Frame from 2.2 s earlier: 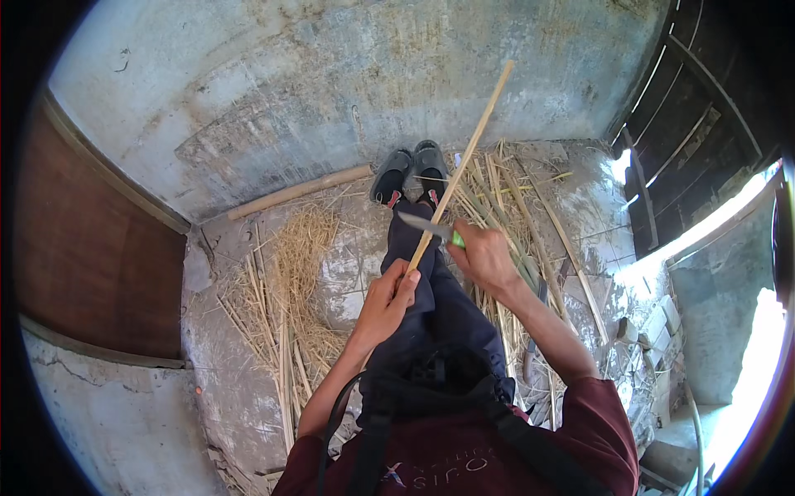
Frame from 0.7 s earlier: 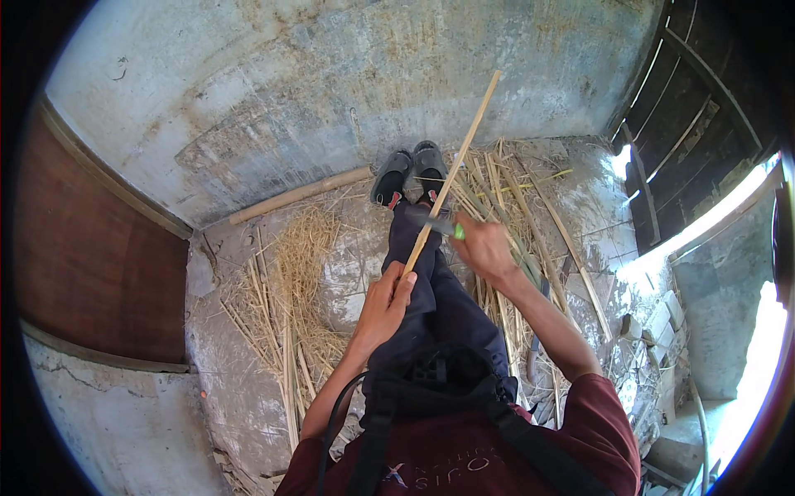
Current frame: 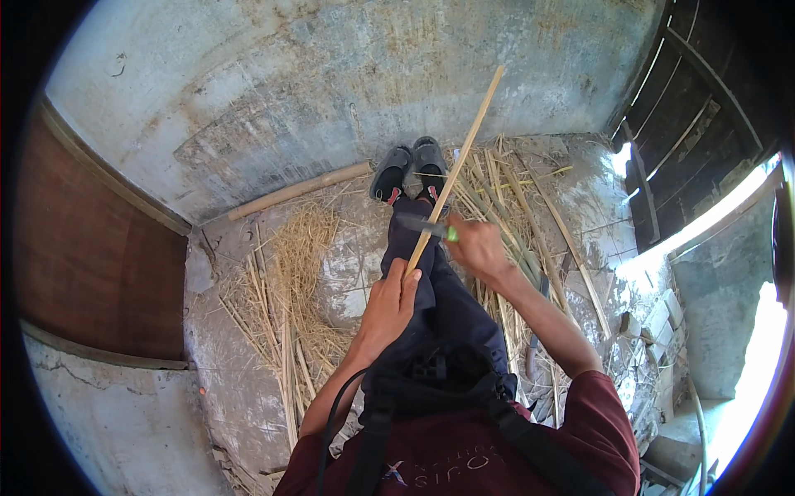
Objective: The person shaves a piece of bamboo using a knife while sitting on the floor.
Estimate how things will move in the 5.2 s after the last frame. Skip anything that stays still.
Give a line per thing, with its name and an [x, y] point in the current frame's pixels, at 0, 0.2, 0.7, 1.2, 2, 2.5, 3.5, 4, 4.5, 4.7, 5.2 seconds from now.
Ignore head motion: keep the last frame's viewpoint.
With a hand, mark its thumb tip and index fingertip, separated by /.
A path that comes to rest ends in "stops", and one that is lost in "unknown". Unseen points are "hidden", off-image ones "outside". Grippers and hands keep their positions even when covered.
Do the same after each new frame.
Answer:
long bamboo strip: [445, 195] [445, 194] [446, 193] [447, 190] [444, 186] [444, 187] [455, 189] [497, 205] [498, 193] stops
green-handled knife: [441, 231] [440, 229] [459, 200] [445, 225] [442, 219] [453, 207] [480, 182] [505, 213] [507, 212] [487, 221] [485, 219]
left hand: [416, 271]/[409, 277] [415, 274]/[409, 278] [417, 276]/[408, 279] [423, 267]/[414, 271] [417, 259]/[409, 262] [421, 258]/[412, 261] [425, 263]/[416, 267] [458, 271]/[449, 273] [455, 257]/[451, 273] [451, 251]/[452, 271] [452, 253]/[443, 273]
right hand: [447, 236]/[454, 227] [449, 227]/[458, 220] [464, 209]/[472, 205] [447, 236]/[454, 226] [444, 228]/[447, 214] [453, 212]/[458, 204] [477, 192]/[483, 189] [503, 225]/[512, 216] [514, 232]/[524, 217] [496, 236]/[503, 225] [496, 237]/[502, 235]

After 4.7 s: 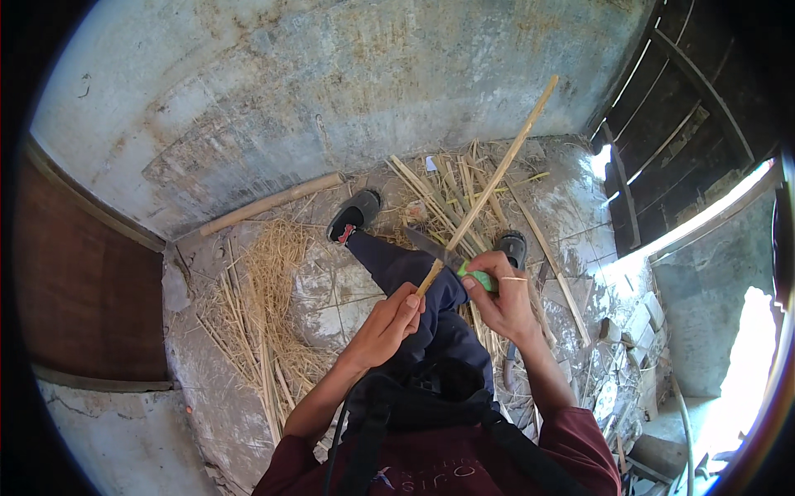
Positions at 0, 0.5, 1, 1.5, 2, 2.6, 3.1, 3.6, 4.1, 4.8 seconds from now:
long bamboo strip: [462, 228] [464, 228] [454, 225] [467, 231] [447, 221] [467, 235] [468, 230] [462, 222] [455, 235] [384, 225]
green-handled knife: [455, 262] [454, 257] [449, 262] [449, 259] [499, 222] [465, 245] [479, 232] [492, 211] [535, 181] [534, 200]
left hand: [417, 295]/[418, 313] [418, 297]/[409, 315] [410, 295]/[401, 309] [417, 299]/[409, 317] [397, 297]/[389, 313] [411, 299]/[406, 320] [404, 306]/[396, 321] [391, 314]/[383, 327] [378, 324]/[370, 333] [343, 313]/[338, 325]
right hand: [465, 278]/[473, 266] [466, 276]/[471, 276] [458, 277]/[465, 273] [457, 274]/[467, 273] [506, 236]/[512, 238] [474, 259]/[482, 258] [490, 247]/[499, 248] [504, 222]/[511, 224] [542, 192]/[546, 194] [528, 201]/[536, 201]

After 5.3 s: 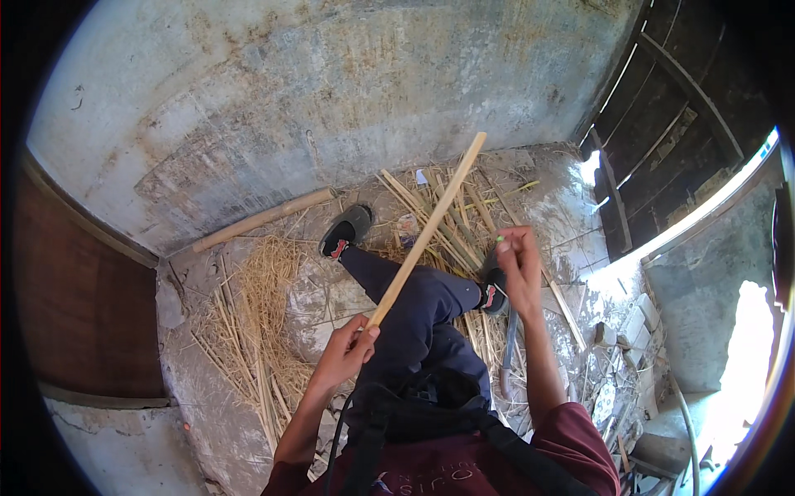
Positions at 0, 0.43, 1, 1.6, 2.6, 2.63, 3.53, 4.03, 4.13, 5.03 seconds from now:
long bamboo strip: [426, 237] [449, 246] [449, 253] [449, 244] [441, 246] [441, 247] [434, 250] [431, 258] [430, 258] [434, 247]
green-handled knife: [499, 241] [446, 273] [433, 294] [431, 294] [424, 289] [425, 287] [475, 241] [428, 279] [432, 279] [427, 290]
left hand: [376, 328]/[375, 337] [398, 329]/[392, 342] [399, 320]/[397, 345] [399, 321]/[392, 341] [397, 326]/[389, 342] [396, 326]/[389, 342] [387, 336]/[377, 352] [395, 334]/[383, 347] [396, 334]/[385, 347] [395, 322]/[394, 329]
right hand: [504, 244]/[501, 233] [455, 289]/[458, 277] [439, 310]/[446, 303] [436, 311]/[442, 304] [429, 303]/[435, 299] [431, 302]/[436, 298] [475, 260]/[482, 261] [435, 291]/[441, 272] [441, 288]/[443, 268] [436, 287]/[426, 278]

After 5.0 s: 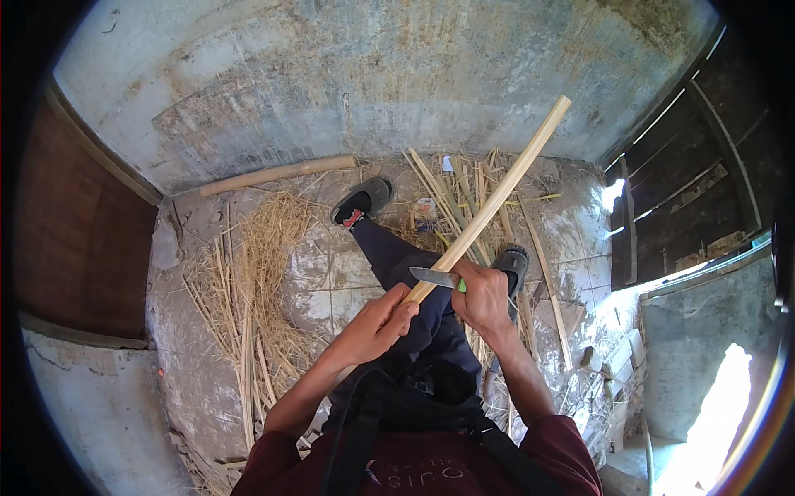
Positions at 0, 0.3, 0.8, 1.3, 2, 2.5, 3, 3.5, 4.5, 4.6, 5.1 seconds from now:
long bamboo strip: [468, 238] [470, 236] [466, 234] [468, 233] [453, 219] [455, 223] [450, 248] [411, 232] [455, 227] stops
green-handled knife: [450, 280] [465, 264] [470, 257] [487, 237] [479, 216] [484, 208] [536, 169] [529, 203] [464, 247] [479, 234] [444, 256]
left hand: [413, 307]/[409, 314] [416, 310]/[403, 317] [410, 311]/[399, 320] [406, 319]/[396, 326] [390, 315]/[382, 323] [390, 320]/[381, 327] [372, 340]/[367, 348] [365, 313]/[362, 323] [393, 317]/[386, 327] stops
right hand: [459, 279]/[452, 268] [471, 266]/[466, 259] [477, 259]/[473, 252] [489, 243]/[485, 233] [488, 225]/[484, 217] [493, 212]/[490, 203] [535, 182]/[537, 176] [523, 205]/[529, 190] [468, 264]/[469, 259] [483, 250]/[484, 245] [457, 273]/[453, 262]

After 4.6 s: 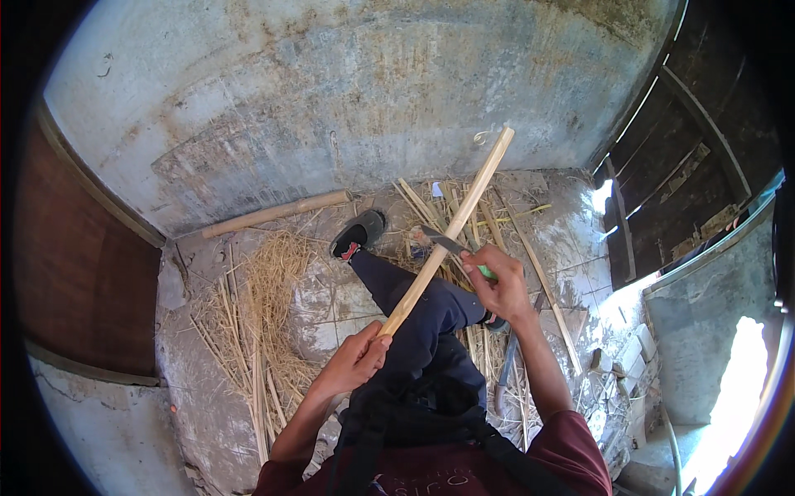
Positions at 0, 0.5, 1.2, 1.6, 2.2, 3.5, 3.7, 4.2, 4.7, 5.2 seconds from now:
long bamboo strip: [440, 250] [436, 248] [438, 245] [433, 250] [433, 258] [371, 267] [389, 259] [417, 254] [430, 254] [428, 251]
green-handled knife: [462, 252] [431, 276] [429, 290] [465, 246] [451, 254] [530, 230] [521, 251] [487, 249] [421, 290] [423, 304]
left hand: [389, 340]/[382, 350] [387, 339]/[382, 348] [389, 338]/[386, 346] [382, 344]/[380, 354] [382, 347]/[379, 356] [341, 350]/[342, 359] [353, 339]/[350, 350] [381, 333]/[376, 348] [390, 316]/[394, 345] [395, 316]/[392, 338]
right hand: [467, 266]/[468, 262] [445, 290]/[439, 281] [440, 306]/[433, 295] [471, 258]/[474, 255] [461, 266]/[462, 261] [526, 233]/[531, 225] [515, 254]/[525, 243] [480, 254]/[482, 244] [434, 306]/[435, 292] [430, 318]/[433, 305]

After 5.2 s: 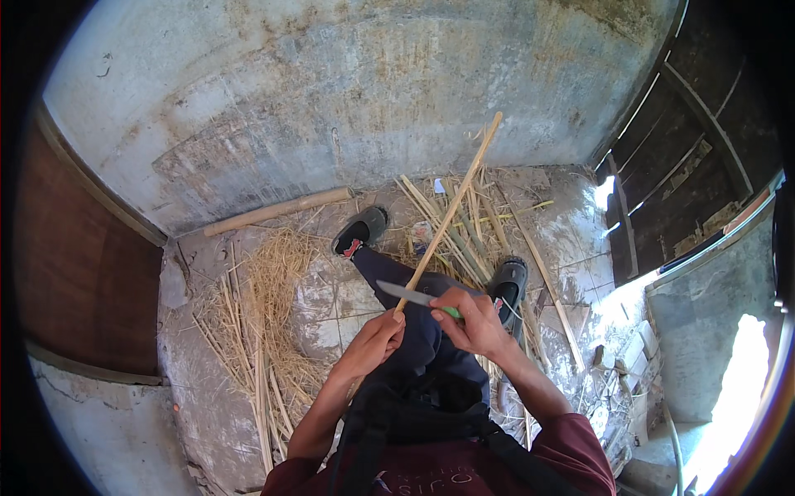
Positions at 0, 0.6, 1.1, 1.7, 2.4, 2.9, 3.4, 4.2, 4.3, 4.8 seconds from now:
green-handled knife: [426, 300] [437, 278] [434, 281] [446, 269] [432, 269] [419, 289] [444, 254] [423, 278] [442, 252] [438, 254]
left hand: [399, 313]/[395, 335] [403, 319]/[398, 333] [400, 320]/[397, 335] [404, 327]/[402, 335] [400, 327]/[395, 336] [397, 330]/[396, 339] [389, 336]/[389, 341] [386, 335]/[383, 352] stops
right hand: [434, 314]/[437, 301] [439, 295]/[446, 287] [438, 296]/[444, 290] [444, 286]/[450, 281] [439, 284]/[443, 278] [431, 295]/[432, 290] [442, 278]/[443, 273] [434, 286]/[434, 283] [443, 271]/[443, 268] [439, 267]/[442, 264]

